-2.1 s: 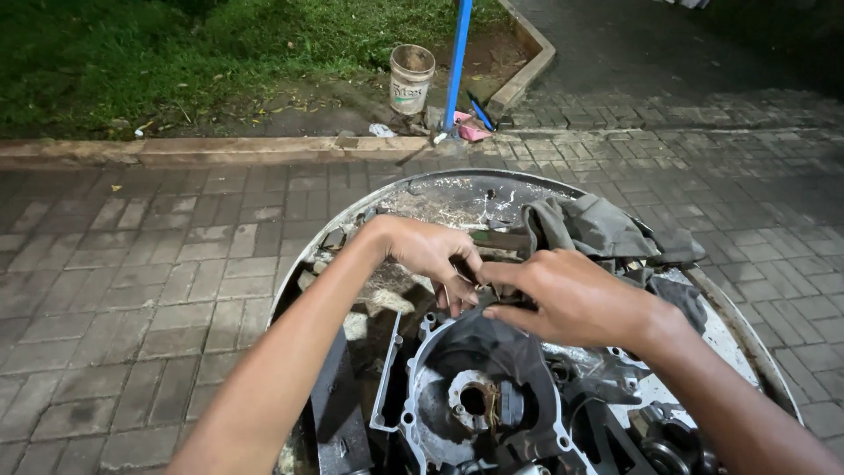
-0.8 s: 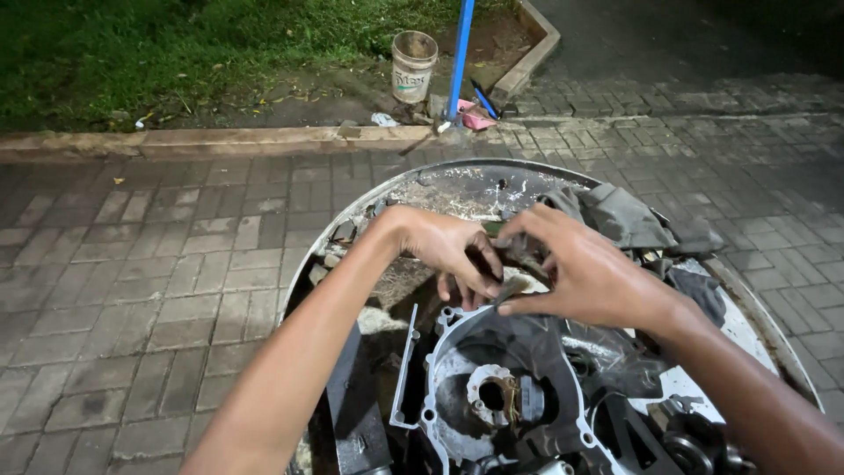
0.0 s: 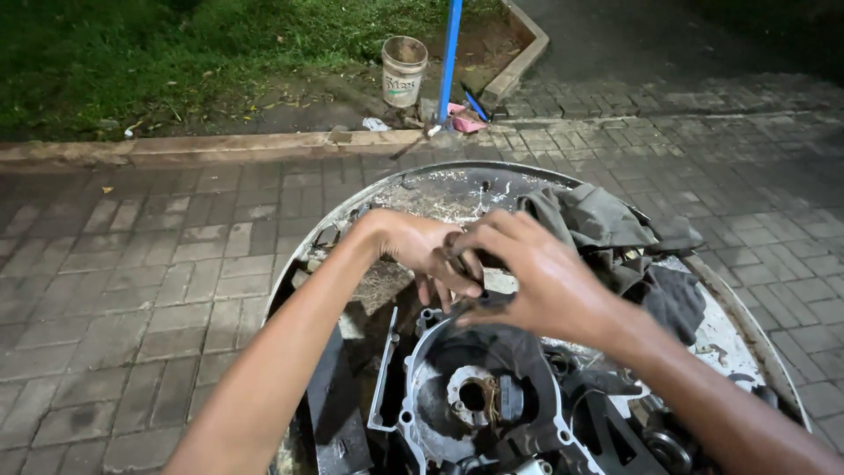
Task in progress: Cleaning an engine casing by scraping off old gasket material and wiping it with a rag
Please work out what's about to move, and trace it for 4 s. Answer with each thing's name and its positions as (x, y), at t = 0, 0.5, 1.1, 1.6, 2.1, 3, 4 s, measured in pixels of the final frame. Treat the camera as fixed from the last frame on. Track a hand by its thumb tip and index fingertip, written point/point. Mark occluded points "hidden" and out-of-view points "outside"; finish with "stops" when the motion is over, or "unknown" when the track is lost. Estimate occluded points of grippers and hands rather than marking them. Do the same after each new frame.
left hand: (470, 293)/(477, 288) (471, 295)/(476, 292) (467, 292)/(477, 285) (474, 291)/(470, 279) (468, 293)/(461, 295) (465, 297)/(469, 293) (467, 293)/(469, 295)
right hand: (461, 328)/(453, 250) (483, 318)/(476, 234) (465, 330)/(447, 226) (452, 333)/(443, 236) (450, 334)/(435, 264) (455, 332)/(443, 277) (484, 315)/(470, 307)

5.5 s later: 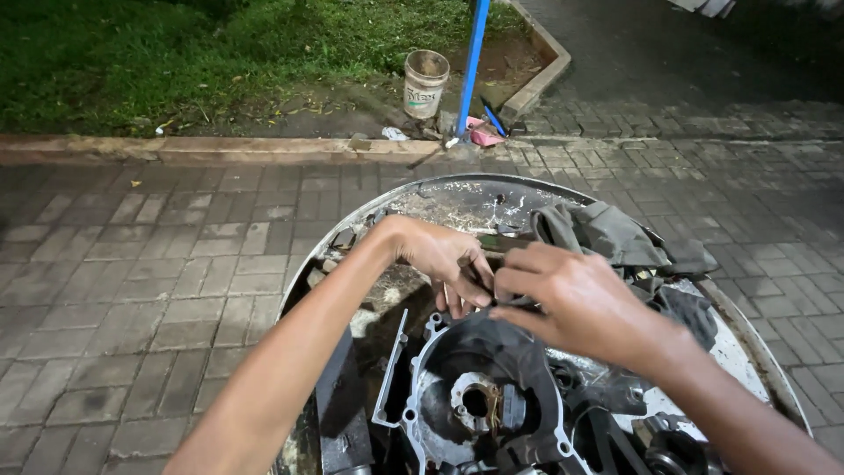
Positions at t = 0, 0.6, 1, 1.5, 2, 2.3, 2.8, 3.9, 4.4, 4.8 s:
small dark piece of sandpaper: (501, 303) hidden hidden hidden (489, 309) (486, 313) (488, 309) hidden hidden (518, 306)
left hand: (482, 307)/(489, 305) (480, 304)/(481, 306) (483, 302)/(481, 303) (477, 300)/(482, 302) (480, 301)/(476, 304) (476, 297)/(480, 303) (475, 296)/(478, 305) (473, 296)/(470, 295) (478, 304)/(475, 306) (494, 283)/(488, 306)
right hand: (506, 311)/(503, 293) (475, 330)/(484, 312) (476, 325)/(476, 308) (493, 312)/(492, 308) (495, 321)/(469, 301) (489, 321)/(480, 309) (485, 315)/(488, 301) (482, 333)/(475, 313) (492, 323)/(479, 308) (519, 313)/(498, 298)

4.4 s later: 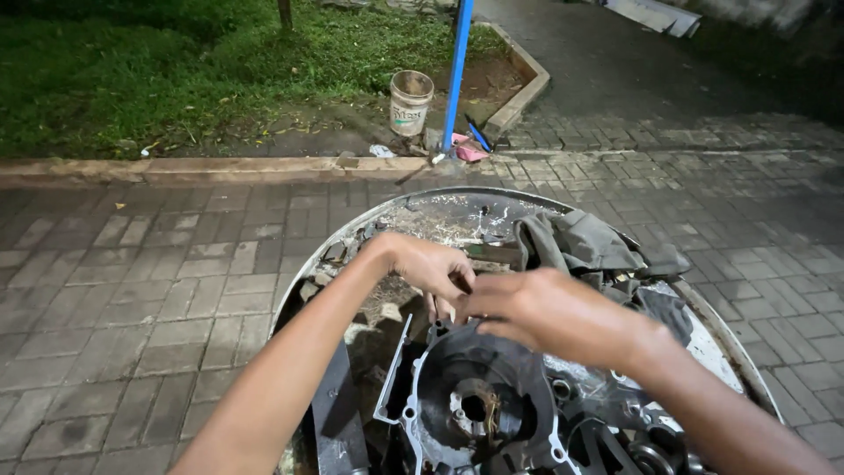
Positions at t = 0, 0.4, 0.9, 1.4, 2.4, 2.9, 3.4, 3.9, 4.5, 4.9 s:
small dark piece of sandpaper: hidden (508, 313) hidden hidden (479, 336) (481, 339) (481, 336) stops
left hand: (469, 313)/(466, 315) (484, 291)/(479, 315) (471, 315)/(474, 319) (453, 333)/(467, 324) (453, 332)/(460, 321) (454, 328)/(458, 316) (456, 339)/(463, 327) stops
right hand: (483, 330)/(470, 316) (509, 319)/(488, 306) (488, 334)/(483, 311) (493, 327)/(495, 319) (488, 347)/(473, 320) (489, 352)/(479, 316) (495, 334)/(480, 299) (492, 330)/(475, 288) (495, 336)/(483, 290) (495, 331)/(492, 300)

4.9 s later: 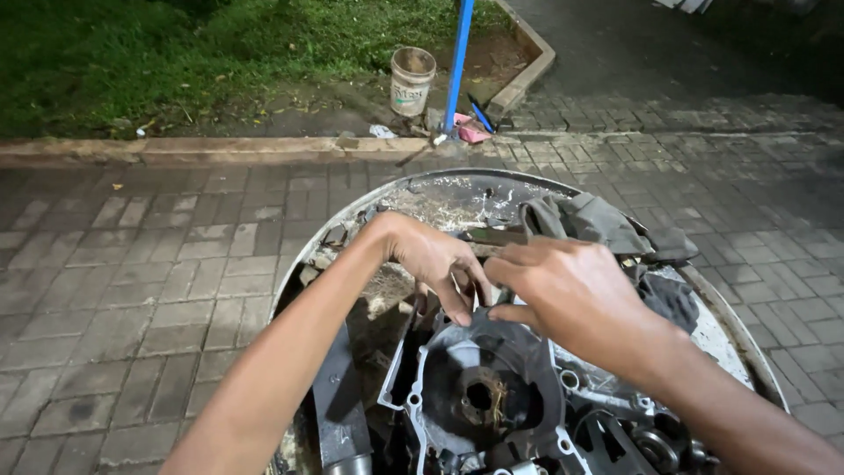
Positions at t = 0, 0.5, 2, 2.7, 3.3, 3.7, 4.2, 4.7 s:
small dark piece of sandpaper: (487, 314) (501, 305) (503, 320) (488, 313) hidden hidden hidden (485, 321)
right hand: (504, 314)/(502, 283) (513, 311)/(492, 288) (526, 329)/(501, 320) (496, 320)/(485, 287) (505, 317)/(485, 304) (511, 311)/(492, 301) (495, 328)/(473, 290) (501, 332)/(474, 290)

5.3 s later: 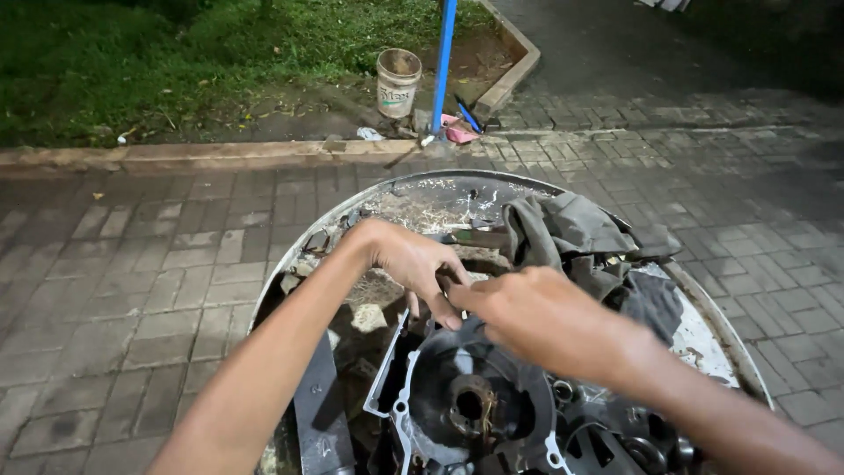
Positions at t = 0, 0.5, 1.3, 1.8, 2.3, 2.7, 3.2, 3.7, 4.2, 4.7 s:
small dark piece of sandpaper: (472, 327) (474, 326) (485, 323) (478, 328) (490, 322) (486, 322) (485, 321) (485, 318) (545, 271) (550, 296)
left hand: (454, 331)/(457, 316) (451, 327)/(455, 313) (458, 331)/(466, 322) (451, 332)/(443, 317) (459, 334)/(467, 329) (456, 329)/(439, 318) (454, 330)/(456, 318) (454, 324)/(458, 312) (455, 332)/(465, 329) (461, 347)/(441, 322)
right hand: (497, 331)/(469, 306) (480, 344)/(456, 283) (501, 328)/(469, 266) (489, 342)/(454, 271) (499, 334)/(481, 256) (497, 333)/(475, 261) (487, 339)/(478, 253) (483, 337)/(474, 256) (559, 286)/(550, 276) (553, 316)/(545, 302)

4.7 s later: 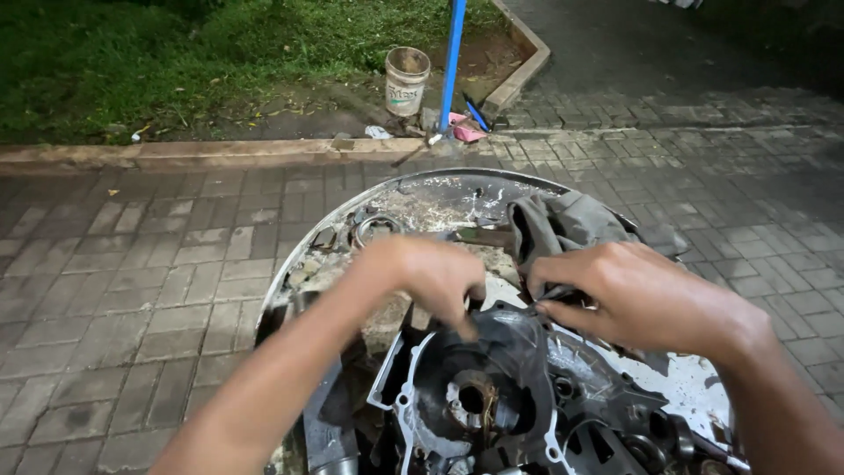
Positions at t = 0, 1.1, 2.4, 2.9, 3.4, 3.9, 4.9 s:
small dark piece of sandpaper: (554, 293) (520, 314) (493, 320) (490, 313) (480, 309) hidden hidden
left hand: (464, 344)/(444, 319) (454, 308)/(468, 309) (452, 325)/(466, 324) (480, 350)/(448, 317) (460, 336)/(457, 310) (458, 320)/(457, 315) (459, 332)/(458, 302)
right hand: (557, 314)/(549, 299) (526, 334)/(517, 320) (496, 327)/(493, 298) (483, 334)/(509, 314) (528, 301)/(526, 292) (560, 304)/(545, 279) (564, 307)/(548, 276)

